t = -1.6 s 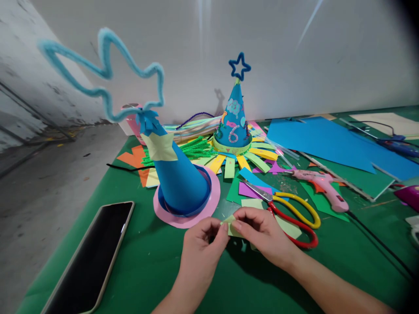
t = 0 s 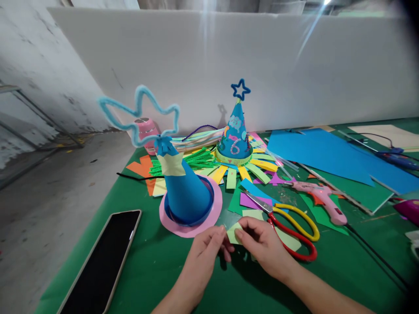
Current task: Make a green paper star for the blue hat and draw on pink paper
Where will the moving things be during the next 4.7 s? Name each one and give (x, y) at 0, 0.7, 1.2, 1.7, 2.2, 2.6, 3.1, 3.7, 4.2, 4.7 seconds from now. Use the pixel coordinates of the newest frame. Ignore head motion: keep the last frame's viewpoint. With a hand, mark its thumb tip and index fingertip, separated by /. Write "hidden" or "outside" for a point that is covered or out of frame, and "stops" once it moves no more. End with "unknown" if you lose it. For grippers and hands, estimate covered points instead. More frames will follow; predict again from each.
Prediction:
left hand: (226, 226)/(231, 247) (236, 237)/(232, 255) (233, 235)/(229, 258) (236, 239)/(232, 254) (233, 233)/(231, 247) (236, 237)/(232, 252) (228, 230)/(232, 249) (228, 233)/(231, 245) (229, 236)/(230, 242) (226, 229)/(224, 241)
right hand: (236, 230)/(240, 241) (235, 236)/(239, 248) (236, 235)/(240, 245) (238, 233)/(244, 244) (236, 234)/(240, 244) (236, 235)/(238, 245) (237, 232)/(240, 243) (237, 235)/(238, 241) (238, 231)/(234, 239) (245, 236)/(232, 222)

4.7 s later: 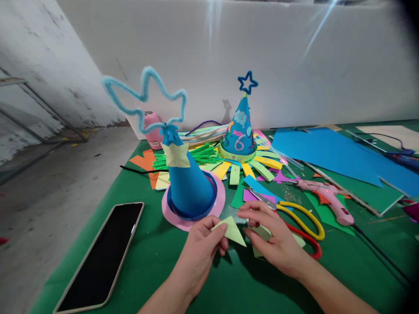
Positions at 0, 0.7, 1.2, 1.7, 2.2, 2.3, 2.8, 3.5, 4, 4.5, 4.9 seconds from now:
left hand: (229, 223)/(226, 235) (237, 230)/(235, 239) (238, 231)/(239, 235) (238, 230)/(243, 243) (247, 239)/(245, 245) (247, 237)/(244, 245) (246, 239)/(244, 248) (240, 232)/(248, 249) (247, 236)/(249, 249) (241, 233)/(243, 247) (239, 231)/(242, 245)
right hand: (248, 232)/(235, 217) (241, 239)/(237, 238) (238, 230)/(245, 225) (239, 227)/(245, 221) (240, 225)/(246, 221) (240, 226)/(245, 221) (241, 231)/(239, 229) (240, 225)/(241, 225) (239, 227)/(239, 228) (237, 232)/(237, 213) (239, 228)/(243, 233)

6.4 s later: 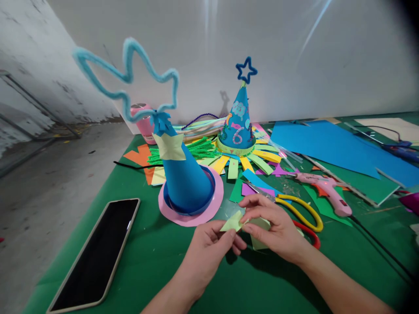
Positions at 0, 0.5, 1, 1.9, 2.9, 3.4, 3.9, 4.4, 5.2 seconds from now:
small folded light green paper: (233, 222) (231, 222) (230, 222) (231, 220) (229, 218) (224, 217) (227, 222) (227, 219) (231, 225)
left hand: (240, 229)/(246, 242) (242, 232)/(244, 243) (239, 229)/(240, 243) (238, 227)/(240, 236) (235, 225)/(239, 231) (231, 224)/(234, 232) (236, 228)/(236, 242) (234, 225)/(233, 237) (234, 231)/(231, 242)
right hand: (246, 227)/(242, 227) (237, 221)/(238, 223) (237, 221)/(238, 222) (234, 222)/(241, 227) (246, 203)/(238, 222) (229, 220)/(232, 226) (229, 220)/(238, 228) (230, 219)/(236, 228) (238, 217)/(244, 229)

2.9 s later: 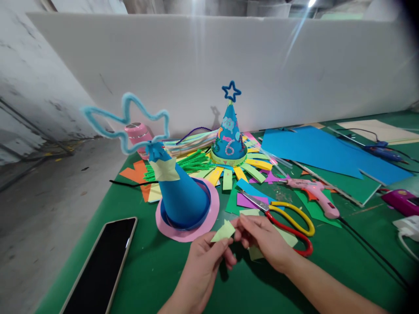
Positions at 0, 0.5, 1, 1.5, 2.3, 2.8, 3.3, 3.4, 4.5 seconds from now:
small folded light green paper: (225, 231) (219, 232) (223, 235) (223, 233) (227, 239) (225, 229) (224, 234) (224, 234) (230, 239)
left hand: (231, 238)/(235, 244) (226, 238)/(230, 246) (232, 241)/(233, 255) (230, 238)/(230, 251) (230, 244)/(228, 256) (228, 235)/(230, 245) (229, 238)/(228, 258) (228, 238)/(227, 257) (230, 243)/(233, 246)
right hand: (240, 216)/(234, 234) (224, 234)/(228, 240) (225, 234)/(234, 240) (225, 234)/(232, 241) (233, 230)/(240, 241) (233, 225)/(237, 238) (228, 234)/(229, 236) (228, 233)/(230, 237) (232, 236)/(229, 235)

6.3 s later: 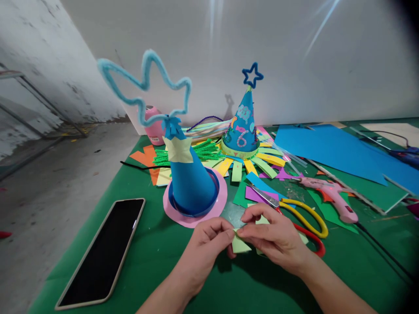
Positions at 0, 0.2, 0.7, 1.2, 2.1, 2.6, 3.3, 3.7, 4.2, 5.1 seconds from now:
small folded light green paper: (240, 242) (241, 240) (243, 232) (236, 222) (234, 225) (234, 221) stops
left hand: (235, 230)/(236, 241) (237, 229)/(237, 241) (242, 232)/(240, 243) (232, 227)/(232, 215) (231, 222)/(231, 236) (234, 225)/(234, 237) (232, 224)/(234, 233) (233, 224)/(235, 234) (235, 224)/(236, 236) (236, 225)/(239, 241)
right hand: (249, 237)/(236, 237) (247, 235)/(237, 233) (243, 219)/(244, 230) (242, 238)/(230, 230) (245, 238)/(232, 234) (243, 233)/(240, 233) (240, 222)/(244, 227) stops

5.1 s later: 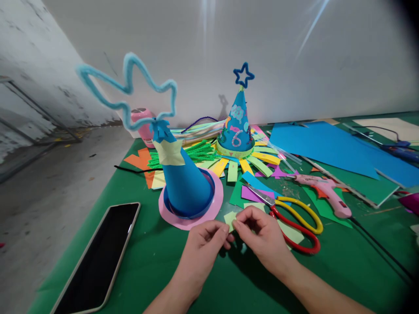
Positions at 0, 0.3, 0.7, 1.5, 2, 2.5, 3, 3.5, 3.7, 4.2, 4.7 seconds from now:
left hand: (231, 226)/(234, 242) (234, 231)/(235, 240) (232, 231)/(233, 242) (230, 229)/(229, 241) (227, 226)/(226, 237) (225, 225)/(221, 238) (230, 225)/(230, 241) (230, 228)/(232, 237) (230, 227)/(231, 238) (228, 226)/(231, 239) (228, 225)/(228, 241)
right hand: (235, 223)/(238, 229) (235, 223)/(239, 228) (234, 223)/(237, 229) (231, 225)/(239, 235) (234, 221)/(239, 237) (243, 231)/(234, 218) (242, 234)/(232, 232) (241, 234)/(232, 231) (243, 233)/(232, 233) (238, 235)/(231, 224) (239, 236)/(236, 238)

